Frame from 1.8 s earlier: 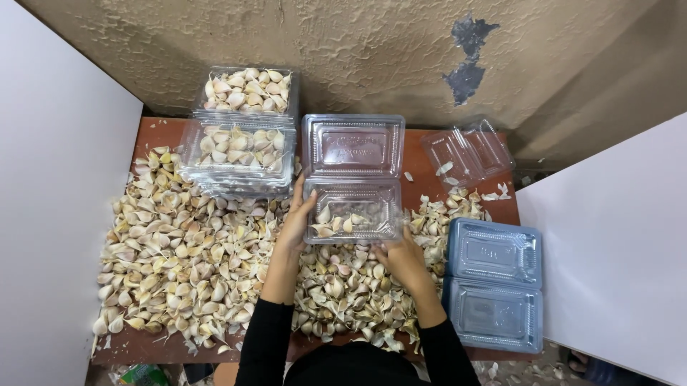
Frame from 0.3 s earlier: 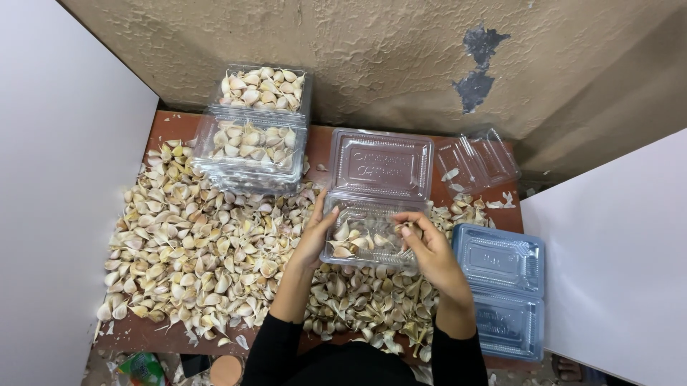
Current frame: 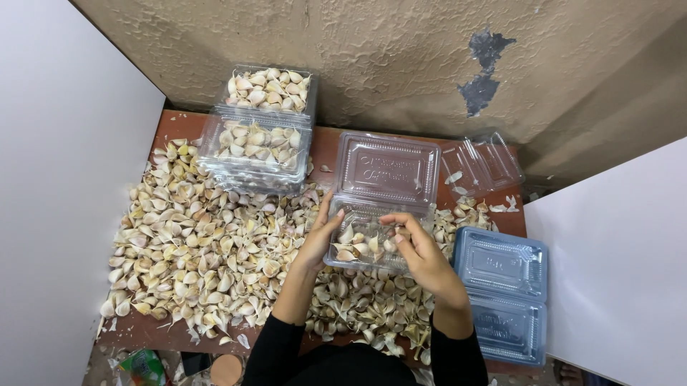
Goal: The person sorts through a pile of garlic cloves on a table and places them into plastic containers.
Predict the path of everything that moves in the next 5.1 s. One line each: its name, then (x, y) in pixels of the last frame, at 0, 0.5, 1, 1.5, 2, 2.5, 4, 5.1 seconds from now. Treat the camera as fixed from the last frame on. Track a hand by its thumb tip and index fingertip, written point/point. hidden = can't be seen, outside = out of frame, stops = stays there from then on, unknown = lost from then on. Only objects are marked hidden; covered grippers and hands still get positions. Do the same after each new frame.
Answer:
clear hinged plastic container: (383, 202) (381, 208) (379, 223) stops
handful of garlic cloves: hidden hidden hidden hidden hidden (314, 209) (299, 225) (326, 215)
left hand: (341, 214)/(333, 189) (339, 217)/(330, 193) (346, 225)/(337, 204) (272, 232)/(276, 225) (270, 232)/(269, 216) (291, 242)/(291, 231) (285, 221)/(299, 215) (228, 217)/(230, 207)
right hand: (399, 238)/(383, 223) (428, 215)/(432, 194) (410, 245)/(419, 218) (344, 234)/(339, 213) (297, 240)/(288, 221) (308, 200)/(304, 198) (304, 212)/(293, 198) (321, 209)/(311, 209)

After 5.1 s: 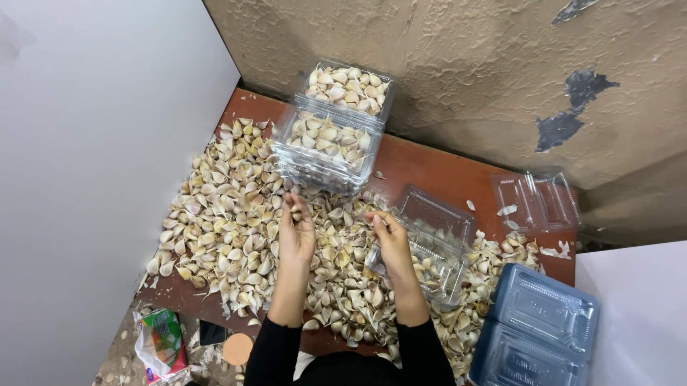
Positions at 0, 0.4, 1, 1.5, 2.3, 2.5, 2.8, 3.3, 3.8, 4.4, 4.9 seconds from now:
handful of garlic cloves: (381, 224) (361, 230) (381, 241) (403, 248) (405, 247) (404, 248) (406, 247) (405, 247) (407, 247) (378, 242) (398, 246)
left hand: (285, 205)/(289, 196) (320, 209)/(341, 202) (338, 214)/(351, 212) (361, 251)/(359, 242) (296, 206)/(317, 192) (339, 224)/(343, 221) (349, 229)/(349, 219) (326, 211)/(344, 212) (348, 232)/(347, 222) (367, 226)/(372, 218) (334, 235)/(336, 230)
right hand: (377, 218)/(367, 215) (371, 221)/(357, 213) (381, 223)/(383, 234) (403, 225)/(408, 237) (408, 227)/(411, 238) (406, 226)/(409, 237) (408, 227)/(412, 238) (407, 228)/(411, 239) (410, 227)/(414, 238) (389, 226)/(374, 224) (402, 228)/(395, 228)

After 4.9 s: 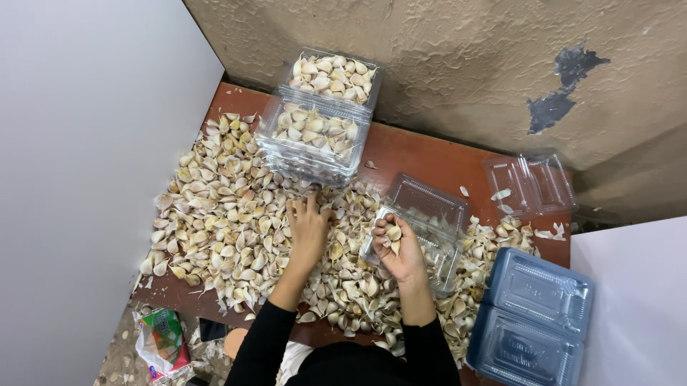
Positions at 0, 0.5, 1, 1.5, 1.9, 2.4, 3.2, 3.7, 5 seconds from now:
handful of garlic cloves: (392, 236) (392, 237) (394, 237) (393, 237) (395, 237) (391, 239) (429, 245) (431, 244) hidden
left hand: (327, 227)/(329, 223) (329, 232)/(328, 222) (328, 215)/(321, 209) (328, 213)/(327, 205) (295, 193)/(272, 180) (344, 209)/(342, 210) (386, 233)/(382, 214) (382, 232)/(383, 211) (379, 237)/(381, 217)
right hand: (396, 218)/(388, 218) (395, 219)/(390, 219) (398, 219)/(391, 220) (396, 218)/(391, 221) (397, 220)/(392, 221) (396, 220)/(388, 222) (436, 229)/(429, 221) (447, 222)/(436, 229) (415, 260)/(418, 240)

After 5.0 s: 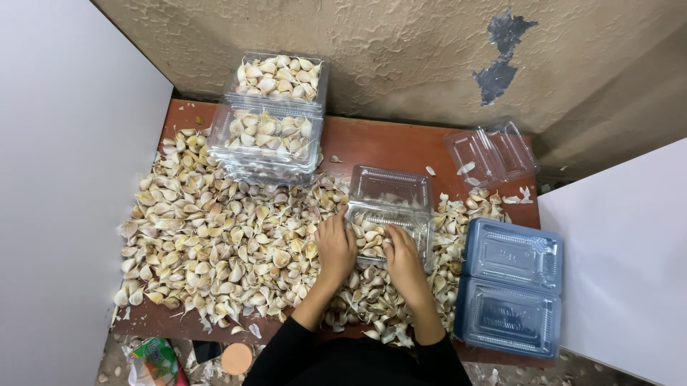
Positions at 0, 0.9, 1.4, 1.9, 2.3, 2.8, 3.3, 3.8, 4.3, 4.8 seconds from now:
handful of garlic cloves: hidden hidden (298, 207) (359, 235) (341, 233) (370, 239) (367, 238) (367, 241) (378, 238) (379, 240)
left hand: (350, 229)/(348, 209) (281, 211)/(274, 199) (303, 210)/(293, 205) (305, 235)/(309, 229) (322, 229)/(327, 219) (329, 221)/(330, 210) (335, 209)/(329, 203) (327, 203)/(326, 198) (325, 200)/(327, 196) (252, 185)/(200, 194)
right hand: (386, 246)/(386, 226) (366, 242)/(365, 219) (342, 232)/(335, 220) (361, 223)/(352, 224) (352, 227)/(336, 221) (375, 223)/(367, 228) (372, 223)/(363, 223) (374, 222)/(362, 220) (384, 220)/(382, 228) (383, 224)/(383, 233)

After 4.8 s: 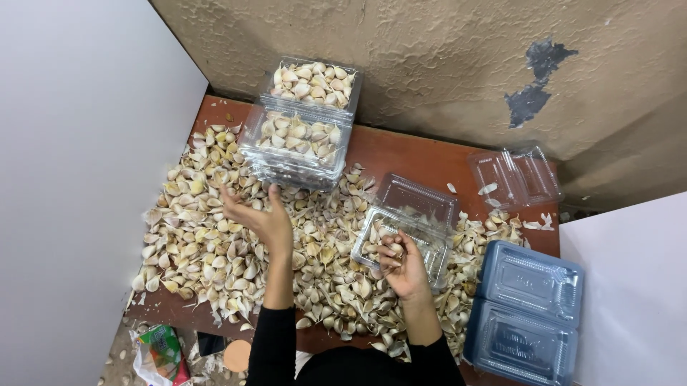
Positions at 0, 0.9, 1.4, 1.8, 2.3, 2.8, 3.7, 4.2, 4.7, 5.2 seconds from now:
handful of garlic cloves: (395, 250) (393, 251) (378, 247) (387, 253) (425, 239) (422, 224) hidden hidden hidden hidden
left hand: (277, 183)/(228, 187) (356, 212)/(360, 200) (379, 245)/(381, 214) (394, 254)/(400, 220) (369, 228)/(372, 206) (367, 236)/(373, 211) (372, 231)/(374, 211) (378, 234)/(383, 214) (376, 235)/(382, 215) (374, 240)/(377, 222)
right hand: (400, 234)/(400, 242) (400, 234)/(396, 239) (391, 233)/(377, 232) (393, 234)/(381, 233) (442, 224)/(429, 232) (442, 208)/(426, 215) (418, 240)/(415, 227) (398, 244)/(396, 234) (401, 247)/(400, 239) (360, 234)/(370, 201)

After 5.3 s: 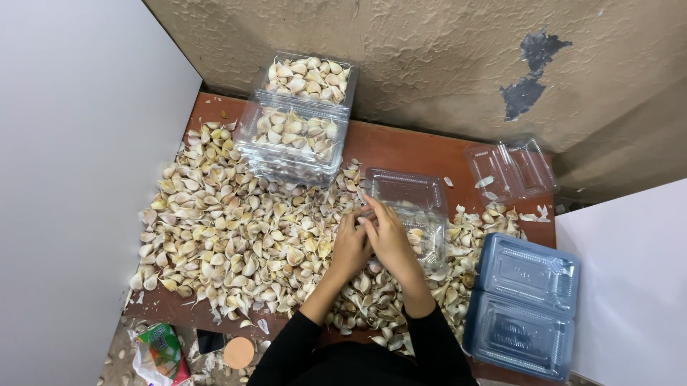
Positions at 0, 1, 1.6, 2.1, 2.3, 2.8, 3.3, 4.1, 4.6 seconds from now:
garlic clove: hidden (331, 204) (324, 203) (402, 206) (438, 219) (445, 226) hidden hidden hidden
left hand: (374, 235)/(375, 223) (376, 238)/(372, 231) (377, 238)/(373, 232) (375, 233)/(378, 215) (376, 234)/(381, 214) (389, 229)/(384, 221) (350, 206)/(348, 187) (371, 227)/(372, 201) (290, 193)/(283, 187)
right hand: (362, 222)/(364, 198) (328, 212)/(327, 205) (326, 210)/(313, 201) (402, 208)/(398, 201) (440, 212)/(441, 191) (436, 233)/(436, 218) (424, 249)/(420, 226) (398, 244)/(401, 221) (316, 266)/(302, 243)

